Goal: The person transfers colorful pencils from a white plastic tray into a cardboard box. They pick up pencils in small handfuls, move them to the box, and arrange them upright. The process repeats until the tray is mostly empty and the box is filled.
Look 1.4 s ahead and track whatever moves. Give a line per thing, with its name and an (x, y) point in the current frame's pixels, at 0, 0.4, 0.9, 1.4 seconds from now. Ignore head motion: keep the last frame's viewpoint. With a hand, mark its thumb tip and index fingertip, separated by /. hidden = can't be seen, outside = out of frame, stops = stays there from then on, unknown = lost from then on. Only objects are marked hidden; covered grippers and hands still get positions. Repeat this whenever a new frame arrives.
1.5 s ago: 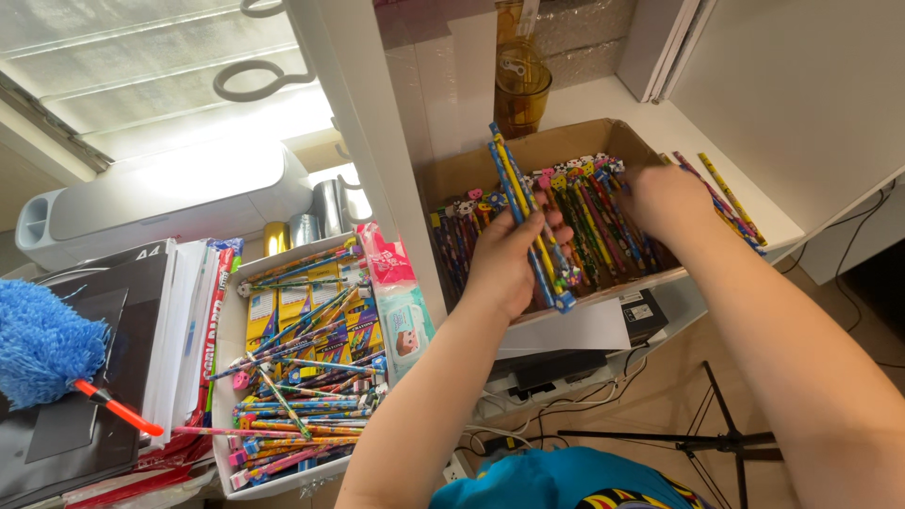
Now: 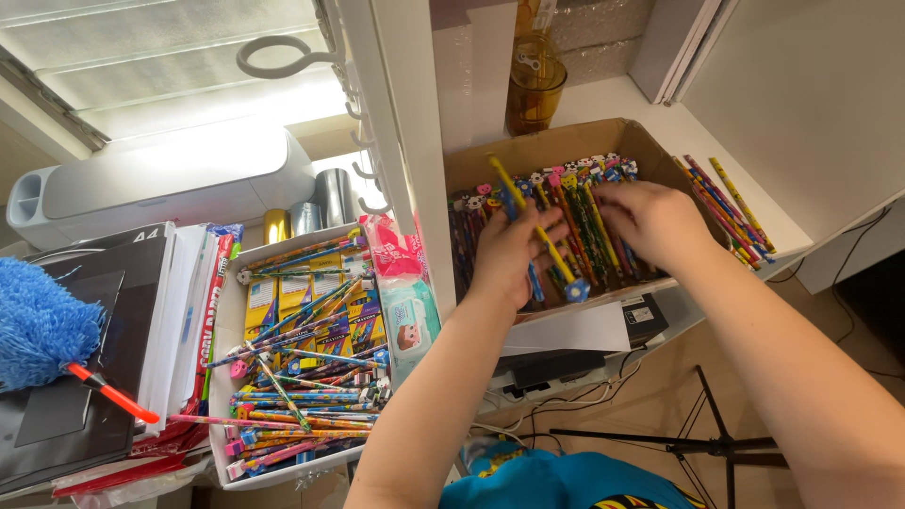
bunch of colorful pencils: (526, 243) (523, 233) (510, 227) (557, 204)
yellow pencil with blue eraser topper: (539, 229) (592, 207) hidden hidden
left hand: (534, 206)/(537, 205) (533, 209)/(543, 198) (522, 213)/(530, 196) (564, 189)/(576, 165)
right hand: (604, 213)/(598, 200) (591, 217)/(581, 216) (596, 201)/(597, 199) (578, 249)/(574, 230)

